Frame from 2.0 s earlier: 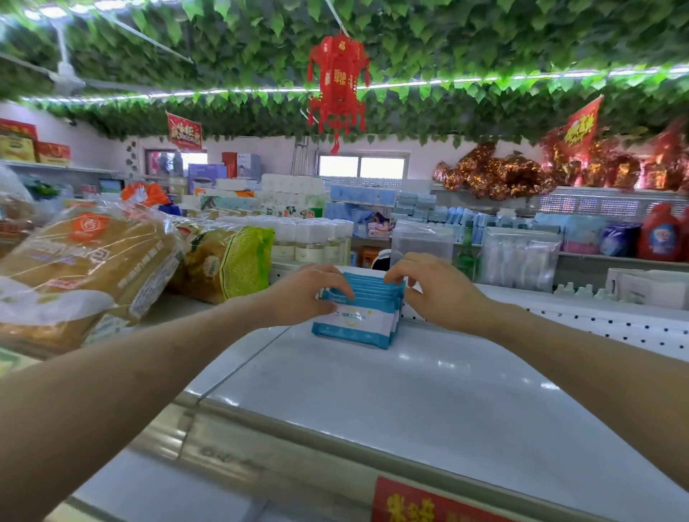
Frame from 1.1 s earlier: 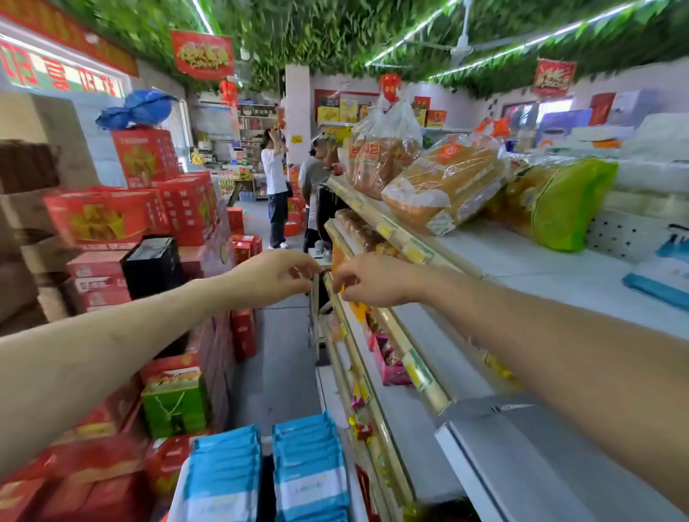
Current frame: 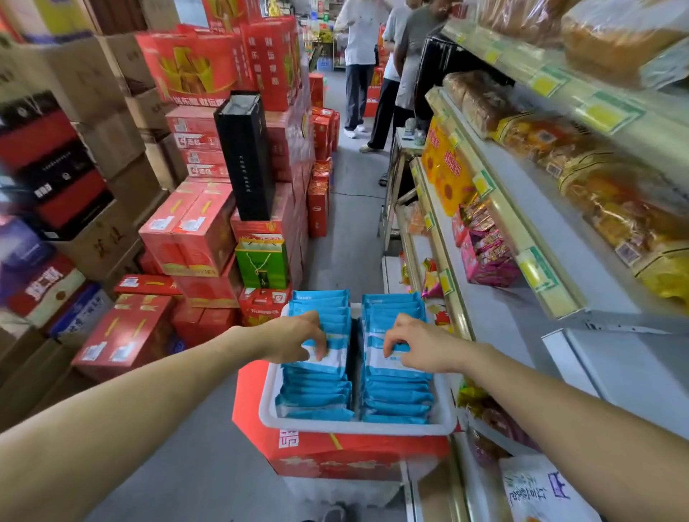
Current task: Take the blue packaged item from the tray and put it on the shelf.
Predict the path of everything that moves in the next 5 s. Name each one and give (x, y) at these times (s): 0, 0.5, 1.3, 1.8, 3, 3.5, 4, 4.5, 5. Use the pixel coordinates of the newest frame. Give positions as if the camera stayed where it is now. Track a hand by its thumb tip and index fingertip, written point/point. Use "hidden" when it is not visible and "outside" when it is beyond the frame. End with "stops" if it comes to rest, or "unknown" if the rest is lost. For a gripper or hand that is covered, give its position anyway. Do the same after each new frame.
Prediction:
blue and white wipes pack: (317, 355) (320, 309) (508, 44) outside outside outside outside hidden hidden
blue and white wipes pack: (396, 358) (396, 316) (682, 24) outside outside hidden hidden hidden hidden
left hand: (306, 354)/(321, 357) (317, 306)/(337, 312) (492, 28)/(552, 27) outside outside outside outside (540, 44)/(554, 44) (346, 262)/(356, 258)
right hand: (408, 355)/(389, 358) (425, 319)/(388, 325) outside/(651, 4) outside outside unknown

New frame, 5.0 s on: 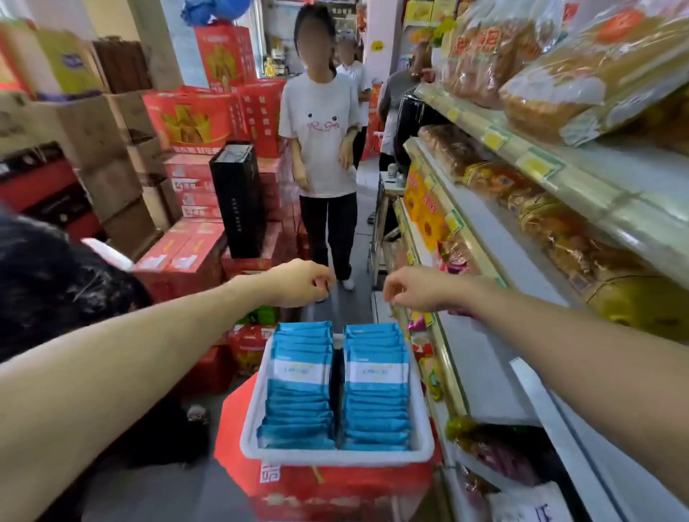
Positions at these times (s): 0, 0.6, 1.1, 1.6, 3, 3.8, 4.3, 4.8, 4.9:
blue and white wipes pack: (298, 372) (298, 372) (301, 372) (314, 299) outside outside outside outside outside
blue and white wipes pack: (376, 373) (376, 373) (373, 373) (388, 311) outside outside hidden hidden hidden
left hand: (324, 293)/(334, 289) (294, 368)/(306, 367) (276, 366)/(303, 379) (305, 294)/(333, 299) (684, 118)/outside outside outside outside (674, 136)/outside
right hand: (396, 297)/(387, 300) (386, 367)/(372, 365) (395, 377)/(367, 384) (401, 302)/(376, 308) outside outside outside outside outside

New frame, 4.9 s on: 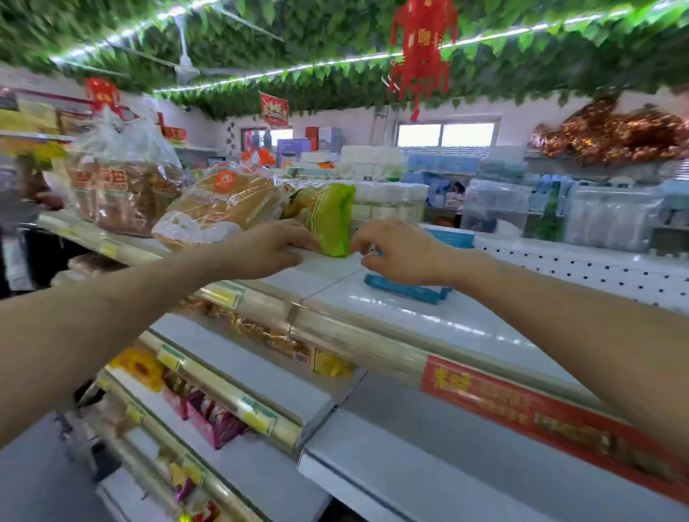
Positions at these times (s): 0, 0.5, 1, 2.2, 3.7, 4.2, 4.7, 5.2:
blue and white wipes pack: outside outside outside outside (304, 247) (356, 262) (400, 280) (399, 281)
blue and white wipes pack: outside outside outside (145, 394) (405, 275) (414, 278) hidden hidden
left hand: (296, 260)/(318, 251) (44, 487)/(80, 454) outside outside/(53, 430) (300, 245)/(327, 237) (352, 260)/(384, 258) (395, 276)/(426, 278) (345, 260)/(366, 257)
right hand: (363, 258)/(352, 251) (143, 448)/(120, 452) outside (168, 377)/(123, 397) (419, 286)/(394, 270) (444, 262)/(420, 232) (485, 257)/(463, 232) (413, 249)/(394, 234)

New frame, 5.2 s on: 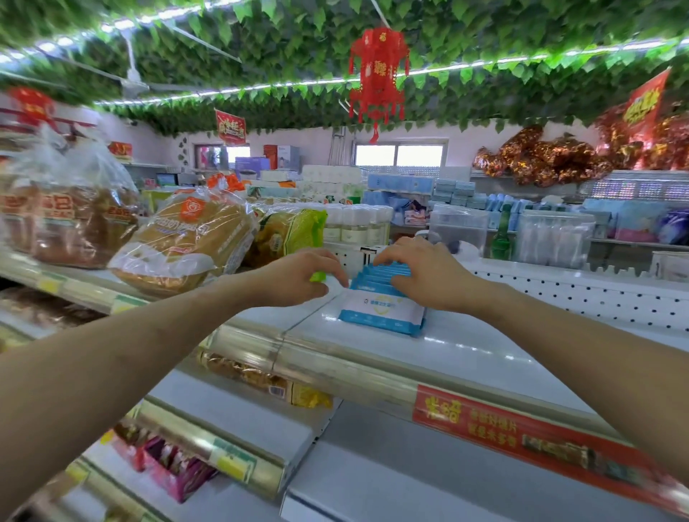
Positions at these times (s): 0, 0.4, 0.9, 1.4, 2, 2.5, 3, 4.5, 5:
blue and white wipes pack: outside outside outside outside outside outside (265, 282) (474, 238) (479, 279)
blue and white wipes pack: outside outside outside outside outside (101, 419) (346, 265) (478, 279) hidden
left hand: (327, 289)/(348, 286) (164, 332)/(189, 321) outside outside outside outside (257, 277)/(290, 267) (463, 237)/(491, 234) (464, 279)/(488, 282)
right hand: (393, 276)/(374, 262) (229, 317)/(206, 307) outside outside outside (138, 387)/(63, 430) (359, 260)/(324, 260) (545, 276)/(501, 270) (606, 293)/(561, 283)

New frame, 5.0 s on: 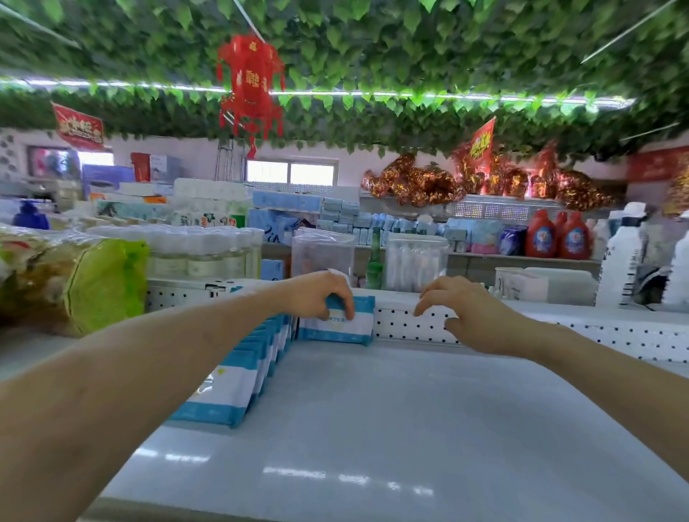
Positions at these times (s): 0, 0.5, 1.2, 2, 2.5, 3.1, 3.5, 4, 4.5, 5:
blue and white wipes pack: hidden hidden hidden hidden hidden hidden outside (209, 279) (237, 270) (327, 300)
blue and white wipes pack: hidden hidden hidden hidden hidden outside (144, 291) (343, 324) (332, 322) (330, 332)
left hand: (324, 318)/(349, 320) (265, 297)/(285, 294) unknown
right hand: (457, 324)/(417, 316) (365, 306)/(334, 301) outside unknown

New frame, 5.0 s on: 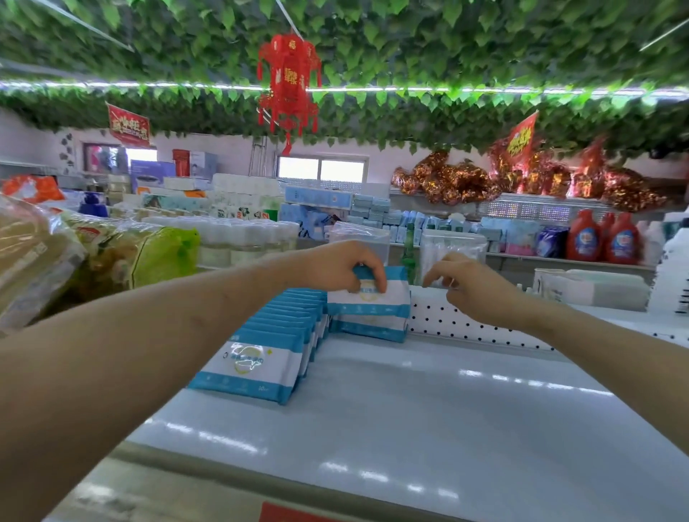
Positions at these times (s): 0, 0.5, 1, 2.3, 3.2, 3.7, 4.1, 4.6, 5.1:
blue and white wipes pack: (368, 292) (368, 316) (369, 324) (369, 324) (369, 324) (369, 324) (369, 324) hidden hidden
blue and white wipes pack: hidden hidden hidden hidden hidden outside (243, 266) (310, 258) (371, 320)
blue and white wipes pack: hidden hidden hidden outside outside (175, 257) (386, 309) (368, 320) hidden
left hand: (354, 288)/(381, 289) (358, 312)/(380, 318) (277, 274)/(290, 267) unknown
right hand: (454, 291)/(424, 289) (474, 295)/(449, 296) (350, 283)/(329, 277) outside outside (224, 250)/(157, 248) (411, 302)/(371, 299) (397, 309)/(364, 294) (488, 305)/(456, 291)

